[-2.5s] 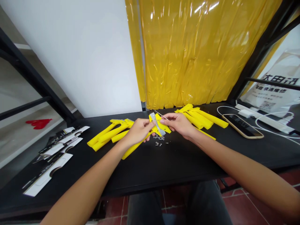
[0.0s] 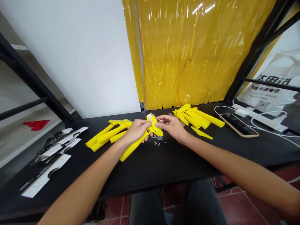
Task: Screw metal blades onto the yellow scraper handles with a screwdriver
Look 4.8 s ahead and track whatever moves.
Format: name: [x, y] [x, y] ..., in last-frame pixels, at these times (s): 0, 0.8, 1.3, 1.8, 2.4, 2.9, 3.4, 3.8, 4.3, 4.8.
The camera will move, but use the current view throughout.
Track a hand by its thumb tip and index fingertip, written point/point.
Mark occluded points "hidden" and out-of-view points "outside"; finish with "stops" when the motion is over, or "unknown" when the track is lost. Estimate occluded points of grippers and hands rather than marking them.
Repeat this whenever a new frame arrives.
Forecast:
left hand: [154, 123]/[153, 130] [160, 131]/[155, 133] [161, 133]/[154, 134] [159, 133]/[153, 133] [159, 130]/[154, 133] [159, 131]/[151, 135] [159, 134]/[154, 135] [159, 134]/[156, 134] [158, 132]/[153, 133] [158, 131]/[155, 135]
right hand: [155, 126]/[156, 121] [155, 127]/[156, 123] [154, 128]/[159, 128] [156, 128]/[158, 126] [154, 129]/[157, 127] [154, 129]/[157, 128] [155, 132]/[158, 128] [155, 131]/[160, 128] [156, 124]/[157, 126] [155, 131]/[158, 131]

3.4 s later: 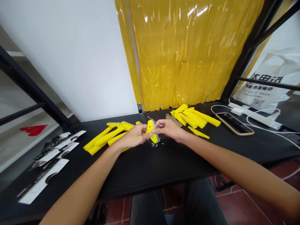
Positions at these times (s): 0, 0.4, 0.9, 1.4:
right hand: [151, 133]/[155, 130] [151, 132]/[157, 129] [152, 126]/[154, 128] [152, 132]/[155, 132]

